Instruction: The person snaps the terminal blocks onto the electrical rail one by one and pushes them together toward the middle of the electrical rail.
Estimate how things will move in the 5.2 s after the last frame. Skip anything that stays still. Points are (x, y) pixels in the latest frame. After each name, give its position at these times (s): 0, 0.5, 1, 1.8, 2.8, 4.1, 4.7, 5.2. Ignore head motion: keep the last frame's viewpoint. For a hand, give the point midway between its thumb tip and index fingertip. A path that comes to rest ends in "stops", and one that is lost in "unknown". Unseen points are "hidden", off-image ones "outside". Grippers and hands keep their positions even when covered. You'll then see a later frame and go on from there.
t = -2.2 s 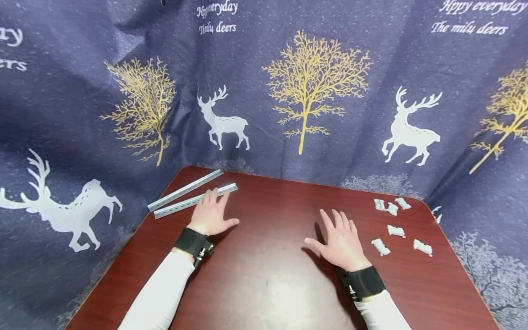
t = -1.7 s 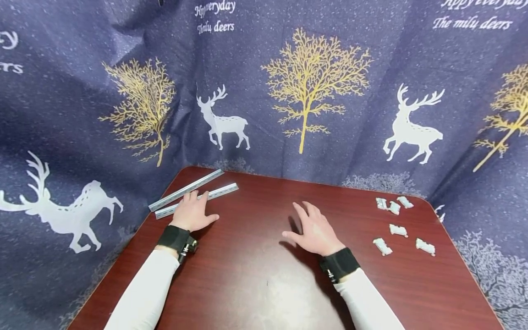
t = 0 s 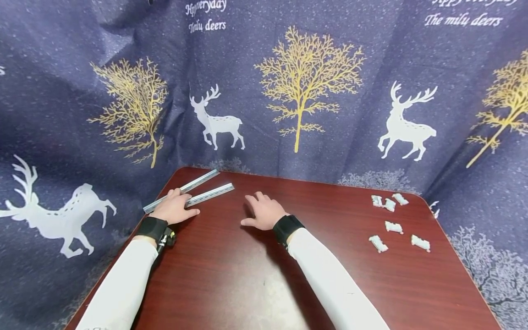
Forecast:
slotted silver metal rail: (193, 201) (193, 201) (198, 207) (222, 215) (245, 218) (279, 232) (291, 240) (297, 245)
left hand: (193, 206) (191, 204) (194, 213) (216, 220) (233, 222) (251, 232) (263, 240) (268, 245)
right hand: (243, 209) (244, 209) (246, 207) (249, 210) (264, 224) (302, 237) (316, 248) (322, 253)

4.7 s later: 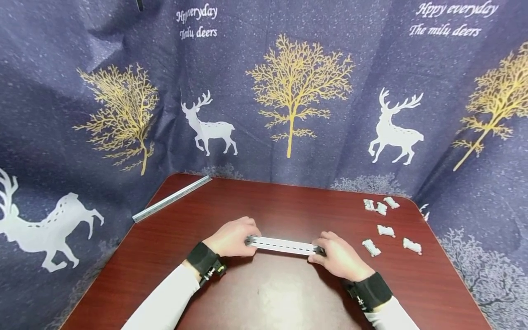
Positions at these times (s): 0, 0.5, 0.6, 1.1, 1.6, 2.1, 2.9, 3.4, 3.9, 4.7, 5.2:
right hand: (309, 253) (316, 258) (317, 258) (317, 259) (317, 260) (317, 260) (317, 259) (317, 260) (317, 260) (318, 261) (342, 244)

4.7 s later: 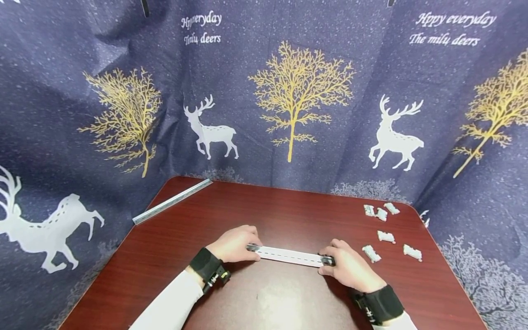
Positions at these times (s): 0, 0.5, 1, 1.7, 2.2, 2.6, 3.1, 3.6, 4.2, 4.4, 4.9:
small gray terminal block: (371, 254) (371, 254) (371, 254) (371, 254) (372, 253) (371, 253) (371, 252) (369, 252) (358, 248) (350, 245) (324, 234)
left hand: (259, 257) (259, 257) (259, 257) (259, 257) (259, 257) (259, 257) (259, 257) (259, 256) (261, 254) (262, 251) (265, 236)
right hand: (318, 266) (342, 249) (366, 246) (370, 254) (371, 256) (370, 258) (370, 258) (369, 258) (357, 252) (349, 249) (323, 238)

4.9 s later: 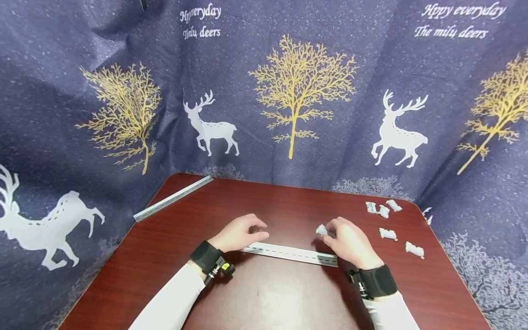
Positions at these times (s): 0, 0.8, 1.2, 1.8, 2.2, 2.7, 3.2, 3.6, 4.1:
small gray terminal block: (325, 232) (297, 235) (292, 236) (291, 239) (290, 239) (288, 240) (291, 248) stops
left hand: (266, 233) (281, 233) (283, 237) (283, 241) (282, 241) (281, 241) (284, 247) stops
right hand: (324, 236) (296, 238) (293, 241) (290, 243) (290, 244) (289, 243) (292, 245) (291, 251) (291, 253)

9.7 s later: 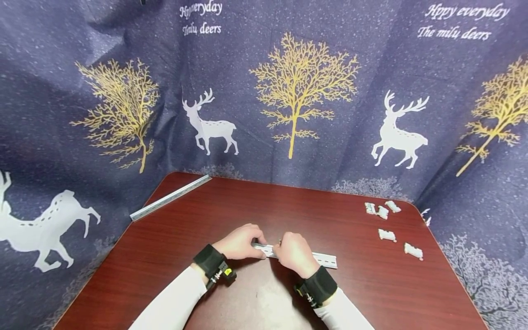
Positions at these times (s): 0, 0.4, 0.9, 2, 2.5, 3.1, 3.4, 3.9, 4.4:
right hand: (280, 252) (280, 253) (281, 253) (282, 248) (303, 239) (343, 231) (362, 229) (389, 232) (409, 240)

